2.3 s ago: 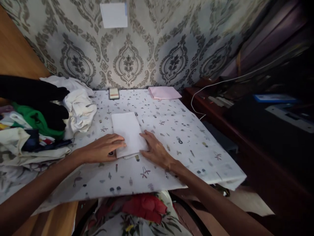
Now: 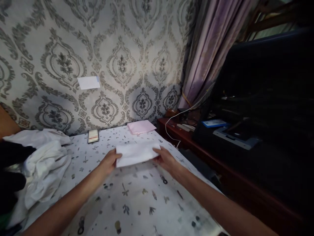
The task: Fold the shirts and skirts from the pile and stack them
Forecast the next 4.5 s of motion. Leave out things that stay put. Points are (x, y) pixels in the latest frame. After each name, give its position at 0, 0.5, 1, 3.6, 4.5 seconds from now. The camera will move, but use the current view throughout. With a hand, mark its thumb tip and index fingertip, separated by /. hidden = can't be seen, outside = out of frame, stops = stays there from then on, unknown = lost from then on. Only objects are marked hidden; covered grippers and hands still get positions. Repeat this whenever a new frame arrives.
folded plain white garment: (137, 154) (141, 122) (138, 123) (140, 126) (140, 126)
white shirt with black zigzag stripes: (39, 138) (39, 138) (39, 138) (142, 181) (123, 173)
right hand: (152, 148)/(153, 145) (151, 118)/(152, 119) (145, 122)/(146, 118) (137, 182)/(137, 181) (150, 137)/(149, 134)

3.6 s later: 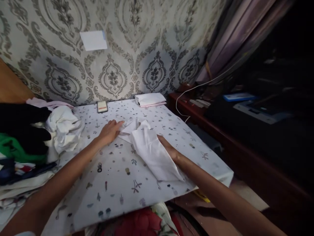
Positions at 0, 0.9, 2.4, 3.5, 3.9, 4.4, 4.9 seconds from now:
white shirt with black zigzag stripes: (149, 147) (132, 140) (135, 68) (140, 147) (141, 148) (140, 156) (141, 160)
left hand: (119, 130)/(123, 125) (92, 111)/(90, 111) (61, 41)/(67, 46) (98, 172)/(92, 175) (99, 183)/(100, 177) (82, 187)/(89, 184) (100, 153)/(101, 155)
right hand: (148, 144)/(146, 143) (162, 108)/(160, 105) (223, 16)/(225, 35) (192, 178)/(195, 178) (240, 203)/(231, 204) (263, 223)/(247, 217) unknown

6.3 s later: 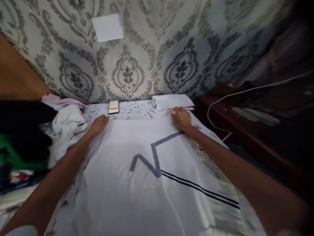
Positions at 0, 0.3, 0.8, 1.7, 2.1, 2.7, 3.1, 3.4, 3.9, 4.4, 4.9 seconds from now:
white shirt with black zigzag stripes: (152, 170) (153, 174) (150, 171) (147, 177) (147, 179) (147, 179) (152, 173) (152, 171) (155, 173) (155, 178) (154, 177)
left hand: (108, 119)/(107, 122) (102, 139)/(100, 136) (93, 157)/(93, 149) (81, 176)/(80, 170) (93, 187)/(101, 167) (161, 163)/(166, 153) (195, 132)/(198, 132) (197, 134)/(198, 132) outside/(254, 217) outside outside
right hand: (172, 114)/(173, 112) (157, 142)/(154, 136) (77, 215)/(77, 193) outside outside/(96, 219) (235, 225)/(239, 207) (248, 212)/(248, 217) (264, 223)/(256, 221) outside unknown

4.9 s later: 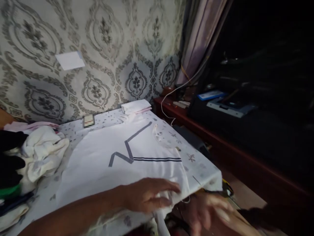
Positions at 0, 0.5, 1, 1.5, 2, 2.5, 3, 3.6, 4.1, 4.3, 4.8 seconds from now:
white shirt with black zigzag stripes: (125, 163) (125, 163) (128, 156) (124, 158) (125, 163) (125, 165) (125, 163) (127, 167) (128, 168) (129, 170) (128, 167)
left hand: (168, 201)/(180, 186) (98, 139)/(99, 133) (95, 131)/(95, 131) (84, 152)/(86, 152) (84, 159)/(87, 157) (89, 146)/(90, 144) (86, 142)/(87, 144) (149, 147)/(148, 138) (144, 154)/(142, 151) (143, 156)/(142, 154) (107, 144)/(105, 137)
right hand: (192, 188)/(183, 205) (138, 127)/(136, 125) (135, 116)/(134, 115) (144, 128)/(146, 126) (156, 144)/(154, 146) (153, 127)/(154, 129) (154, 124)/(155, 123) (155, 125)/(152, 124) (156, 124)/(156, 124) (158, 124)/(158, 123) (144, 133)/(142, 127)

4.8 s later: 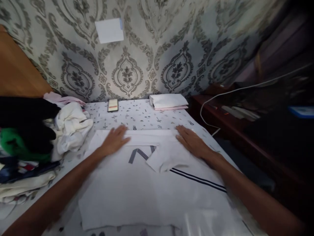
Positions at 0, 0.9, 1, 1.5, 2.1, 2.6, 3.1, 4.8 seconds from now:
white shirt with black zigzag stripes: (152, 174) (147, 172) (147, 172) (147, 177) (141, 175) (144, 180) (139, 158) (142, 155)
left hand: (129, 137)/(127, 128) (182, 168)/(178, 158) (180, 167)/(180, 162) (172, 174)/(176, 172) (116, 227)/(123, 210) (74, 202)/(84, 198) (91, 151)/(93, 153) unknown
right hand: (175, 137)/(172, 128) (184, 136)/(177, 137) (185, 136)/(177, 137) (183, 140)/(177, 139) outside/(211, 232) outside (199, 148)/(195, 149) (211, 168)/(208, 166)

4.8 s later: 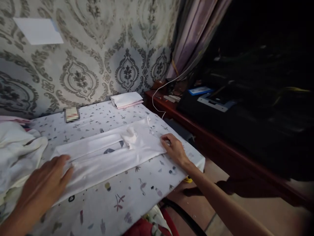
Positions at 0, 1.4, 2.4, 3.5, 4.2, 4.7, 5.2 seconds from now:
right hand: (162, 140)/(161, 140) (132, 132)/(130, 130) (169, 142)/(165, 139) (134, 133)/(132, 128) (136, 134)/(134, 127) (132, 136)/(129, 131) (80, 171)/(75, 171)

